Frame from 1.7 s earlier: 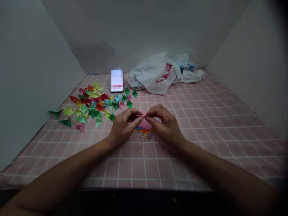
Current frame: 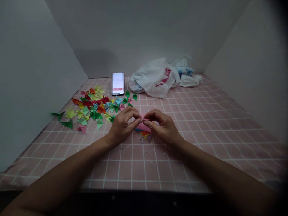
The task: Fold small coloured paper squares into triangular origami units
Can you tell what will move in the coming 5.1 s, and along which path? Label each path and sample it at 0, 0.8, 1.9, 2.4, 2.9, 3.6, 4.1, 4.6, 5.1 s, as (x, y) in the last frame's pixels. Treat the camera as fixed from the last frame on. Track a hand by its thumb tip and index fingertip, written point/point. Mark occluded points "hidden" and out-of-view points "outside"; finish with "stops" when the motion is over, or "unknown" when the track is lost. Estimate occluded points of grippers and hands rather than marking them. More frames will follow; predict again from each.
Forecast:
folded pink origami paper: (144, 119) (144, 121) (145, 120) (144, 120) (144, 125) (144, 126) (146, 125) (142, 121) (144, 122)
left hand: (143, 119)/(141, 120) (143, 120)/(142, 120) (144, 120)/(142, 117) (143, 120)/(143, 120) (144, 122)/(143, 123) (146, 125)/(143, 127) (145, 124)/(144, 125) (143, 119)/(141, 120) (144, 120)/(142, 122)
right hand: (144, 121)/(146, 122) (145, 120)/(146, 124) (146, 119)/(148, 124) (145, 120)/(147, 125) (145, 121)/(147, 128) (146, 123)/(147, 129) (146, 118)/(150, 130) (143, 122)/(148, 129) (144, 121)/(147, 127)

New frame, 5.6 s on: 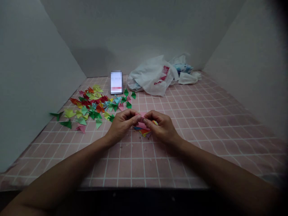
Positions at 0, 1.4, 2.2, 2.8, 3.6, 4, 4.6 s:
right hand: (141, 119)/(144, 124) (142, 121)/(145, 126) (143, 119)/(147, 125) (144, 117)/(146, 115) (143, 117)/(146, 115) (141, 118)/(143, 119) (143, 120)/(145, 120)

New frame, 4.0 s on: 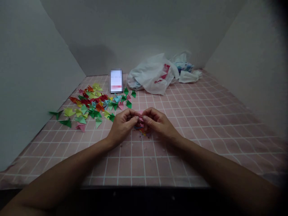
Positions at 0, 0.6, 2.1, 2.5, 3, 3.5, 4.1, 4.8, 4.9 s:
left hand: (141, 117)/(140, 117) (141, 118)/(140, 116) (139, 114)/(137, 112) (141, 113)/(138, 111) (141, 114)/(140, 123) (142, 118)/(142, 120) (142, 117)/(140, 112) (140, 118)/(138, 121) (140, 119)/(139, 121)
right hand: (142, 117)/(143, 118) (143, 119)/(145, 119) (141, 120)/(141, 121) (142, 116)/(147, 124) (143, 118)/(145, 125) (143, 119)/(148, 126) (143, 117)/(146, 122) stops

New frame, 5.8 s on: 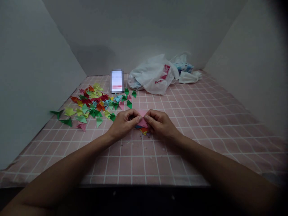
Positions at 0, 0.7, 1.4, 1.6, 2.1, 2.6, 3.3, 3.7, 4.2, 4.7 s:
folded pink origami paper: (143, 122) (147, 116) (143, 118) (143, 118) (144, 119) (145, 121) (143, 120) stops
left hand: (142, 118)/(139, 122) (138, 111)/(136, 113) (144, 117)/(138, 117) (145, 118)/(138, 116) (144, 114)/(141, 118) (146, 119)/(144, 116) (145, 118)/(140, 119) (142, 120)/(139, 119) (142, 118)/(141, 117) (144, 116)/(141, 119)
right hand: (143, 117)/(149, 124) (146, 115)/(153, 119) (147, 112)/(147, 118) (147, 112)/(148, 118) (145, 115)/(145, 119) (146, 115)/(147, 119) (144, 119)/(147, 119) (145, 119)/(146, 118) (146, 120)/(146, 123) (143, 119)/(145, 119)

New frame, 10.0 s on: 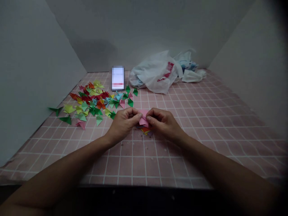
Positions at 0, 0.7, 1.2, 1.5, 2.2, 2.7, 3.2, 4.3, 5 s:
left hand: (144, 115)/(141, 118) (144, 115)/(141, 117) (146, 116)/(143, 119) (145, 116)/(142, 119) (146, 117)/(143, 120) (146, 116)/(143, 120) (145, 117)/(142, 121) (144, 113)/(144, 111) (144, 113)/(144, 113)

